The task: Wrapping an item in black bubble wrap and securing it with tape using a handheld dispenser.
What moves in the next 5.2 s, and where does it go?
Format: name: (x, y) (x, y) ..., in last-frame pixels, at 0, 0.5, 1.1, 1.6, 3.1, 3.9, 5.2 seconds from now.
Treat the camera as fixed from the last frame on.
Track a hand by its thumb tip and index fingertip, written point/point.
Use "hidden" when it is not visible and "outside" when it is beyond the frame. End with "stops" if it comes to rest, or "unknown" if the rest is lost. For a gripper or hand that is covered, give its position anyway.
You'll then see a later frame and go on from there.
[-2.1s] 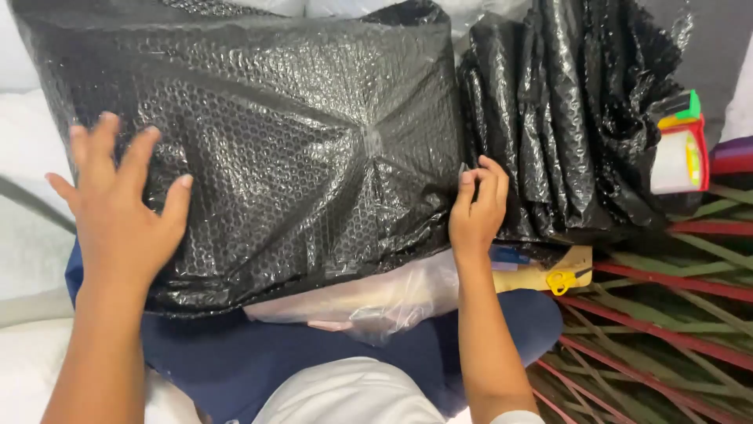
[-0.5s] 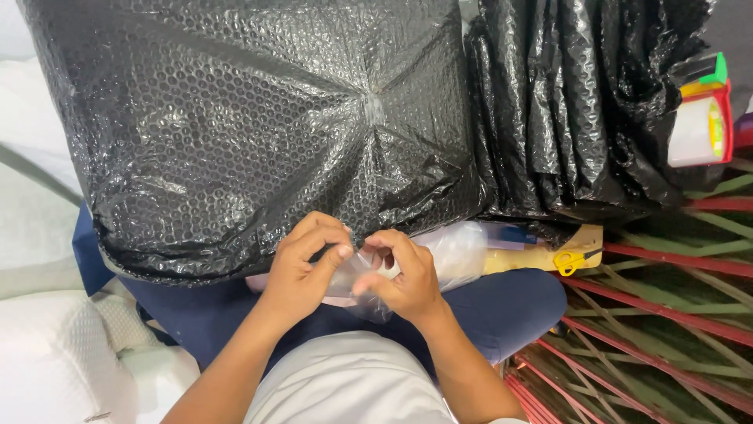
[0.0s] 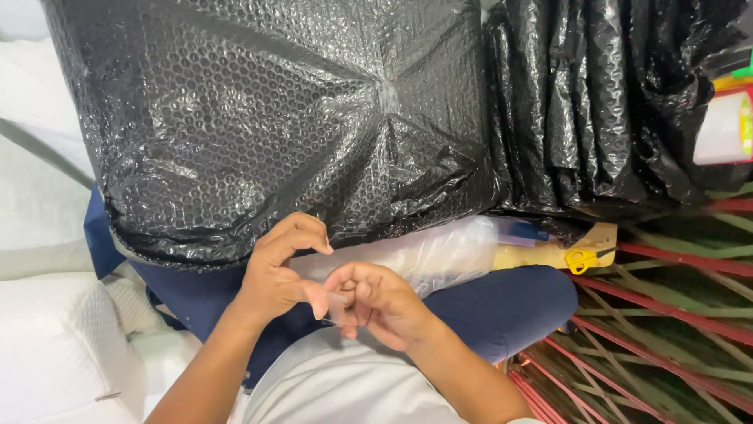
black bubble-wrapped package: (288, 112) (288, 112) (268, 116) (260, 108) (265, 107) (277, 111) (243, 123)
piece of clear tape: (337, 304) (341, 312) (438, 245) hidden hidden (303, 225) hidden
left hand: (337, 309)/(327, 256) (337, 316)/(326, 261) (215, 270)/(212, 259) (209, 241)/(210, 238) (250, 246)/(245, 229) (235, 227)/(222, 225) (144, 292)/(159, 280)
right hand: (360, 287)/(327, 290) (345, 311)/(336, 298) (441, 237)/(445, 236) (432, 210)/(472, 185) (355, 270)/(358, 265) (316, 230)/(318, 227) (272, 317)/(259, 326)

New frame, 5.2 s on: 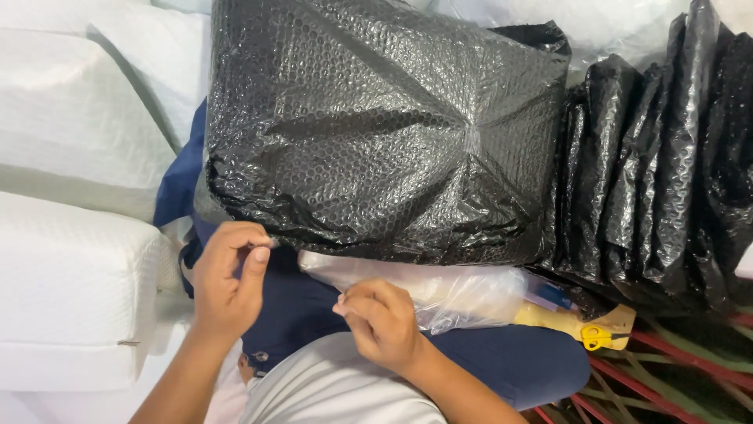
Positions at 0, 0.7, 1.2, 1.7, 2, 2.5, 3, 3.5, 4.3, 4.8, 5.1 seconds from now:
black bubble-wrapped package: (382, 130) (368, 135) (369, 133) (368, 131) (371, 126) (380, 119) (383, 123) (391, 129) (372, 137) (302, 117) (323, 121)
piece of clear tape: (272, 241) (296, 227) (298, 211) (294, 204) (301, 206) (313, 210) (327, 214) (327, 214) (327, 214) hidden hidden
left hand: (260, 247)/(267, 241) (293, 215)/(271, 190) (292, 209)/(265, 178) (291, 206)/(266, 173) (291, 204)/(265, 169) (296, 206)/(267, 167) (246, 195)/(202, 185) (212, 167)/(182, 151) (125, 153)/(91, 151) (111, 33)/(85, 36) (186, 183)/(163, 181)
right hand: (352, 302)/(341, 306) (307, 236)/(306, 232) (310, 212)/(313, 210) (303, 207)/(305, 205) (306, 208)/(314, 191) (300, 221)/(304, 204) (518, 243)/(544, 229) (512, 236)/(543, 218) (513, 205)/(536, 192) (450, 287)/(430, 286) (514, 179)/(532, 168)

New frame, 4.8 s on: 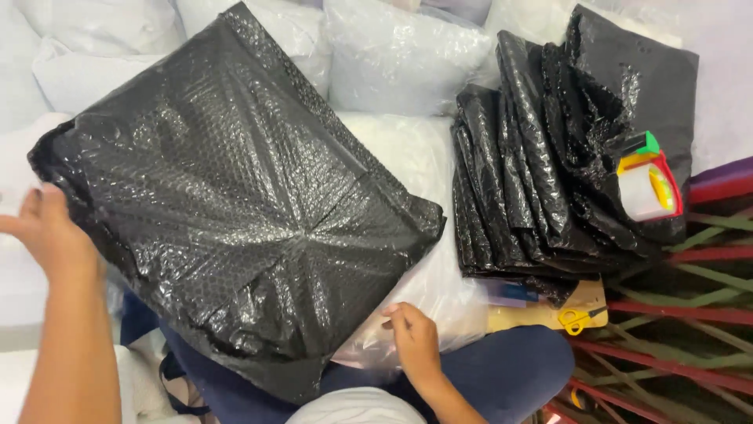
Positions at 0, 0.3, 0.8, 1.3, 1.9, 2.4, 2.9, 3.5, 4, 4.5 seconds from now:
black bubble-wrapped package: (235, 206) (238, 205) (236, 218) (263, 198) (258, 194) (256, 216) (278, 236) (273, 206) (299, 205) (299, 202)
left hand: (48, 192)/(28, 200) (133, 291)/(112, 297) (148, 273)/(81, 275) (152, 165)/(106, 140) (151, 309)/(95, 295) (70, 222)/(8, 176) (130, 255)/(80, 258) (121, 194)/(73, 192) (265, 288)/(250, 288) (285, 322)/(293, 316)
right hand: (397, 309)/(381, 316) (416, 200)/(433, 186) (377, 234)/(377, 230) (367, 298)/(376, 286) (348, 134)/(361, 137) (393, 207)/(409, 195) (464, 246)/(477, 229) (435, 228)/(463, 214) (346, 318)/(351, 297) (358, 309)/(353, 295)

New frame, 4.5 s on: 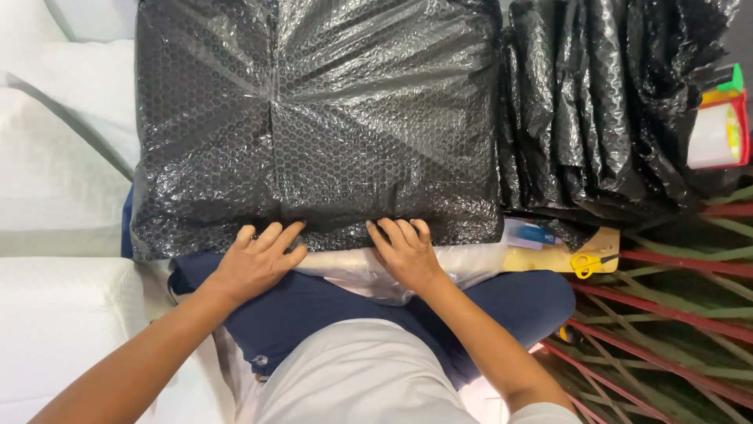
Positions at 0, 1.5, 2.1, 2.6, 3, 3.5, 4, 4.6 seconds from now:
piece of clear tape: hidden hidden hidden (354, 218) (380, 223) (393, 224) hidden hidden
left hand: (297, 251)/(306, 245) (337, 229)/(344, 225) (341, 232)/(339, 202) (337, 247)/(355, 215) (345, 244)/(349, 219) (345, 242)/(349, 235) (350, 232)/(347, 227) (351, 223)/(354, 220)
right hand: (373, 243)/(370, 228) (380, 224)/(377, 229) (378, 227)/(378, 212) (363, 223)/(364, 206) (385, 221)/(388, 220) (396, 231)/(399, 226) (375, 229)/(377, 231) (377, 224)/(380, 228)

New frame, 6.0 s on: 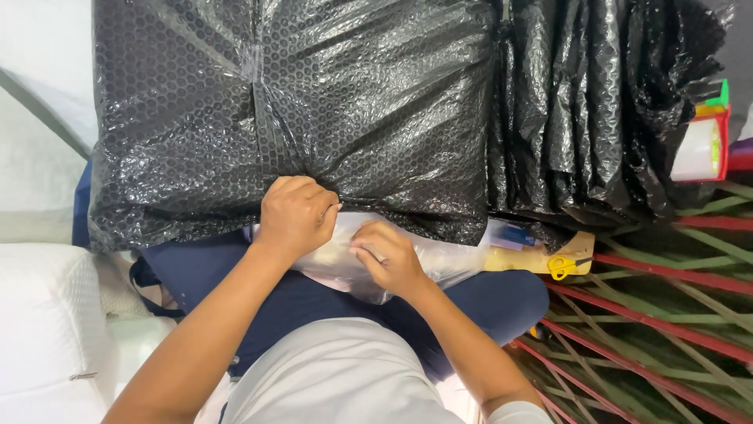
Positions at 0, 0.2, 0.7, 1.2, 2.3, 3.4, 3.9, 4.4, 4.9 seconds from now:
black bubble-wrapped package: (292, 106) (289, 107) (288, 105) (288, 106) (294, 105) (299, 93) (265, 89) (283, 88) (295, 102)
left hand: (333, 202)/(334, 202) (332, 203)/(333, 202) (332, 201)/(333, 203) (331, 200)/(331, 202) (330, 201)/(331, 201) (336, 209)/(334, 207) (290, 217)/(285, 217) (325, 247)/(347, 230) (375, 231)/(393, 222)
right hand: (349, 247)/(349, 248) (364, 214)/(362, 213) (371, 202)/(370, 201) (356, 209)/(351, 212) (352, 196)/(377, 194) (374, 220)/(386, 213) (441, 265)/(444, 259) (460, 268)/(456, 262) (472, 249)/(470, 236)

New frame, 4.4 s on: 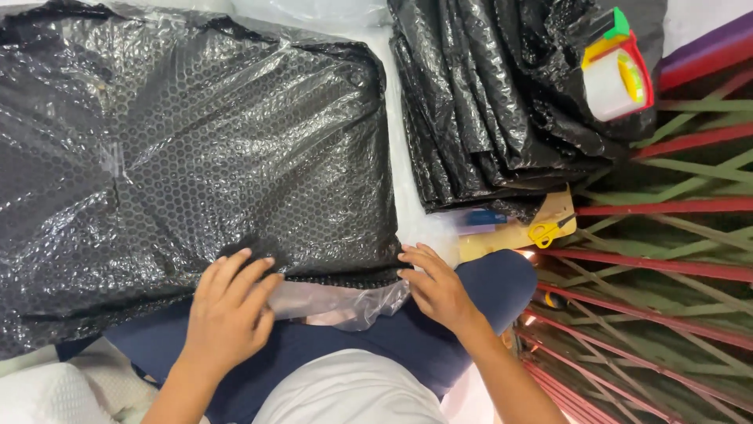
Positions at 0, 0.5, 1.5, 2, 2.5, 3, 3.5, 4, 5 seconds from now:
black bubble-wrapped package: (182, 165) (199, 173) (177, 170) stops
handheld tape dispenser: (615, 71) (615, 71) (620, 95) (309, 257) (311, 299) (305, 308) (300, 319) (298, 316) (288, 311)
left hand: (261, 301)/(277, 278) (312, 268)/(325, 255) (329, 274)/(326, 244) (300, 280)/(281, 212) (312, 313)/(302, 245) (303, 279)/(306, 253) (300, 283)/(315, 264) (307, 294)/(308, 273) (297, 288)/(299, 270)
right hand: (411, 276)/(402, 273) (411, 256)/(403, 245) (612, 146)/(611, 151) (355, 300)/(354, 253) (311, 274)/(323, 266) (317, 274)/(327, 272) (319, 269)/(330, 272) (316, 277)/(325, 279) (316, 264)/(323, 271)

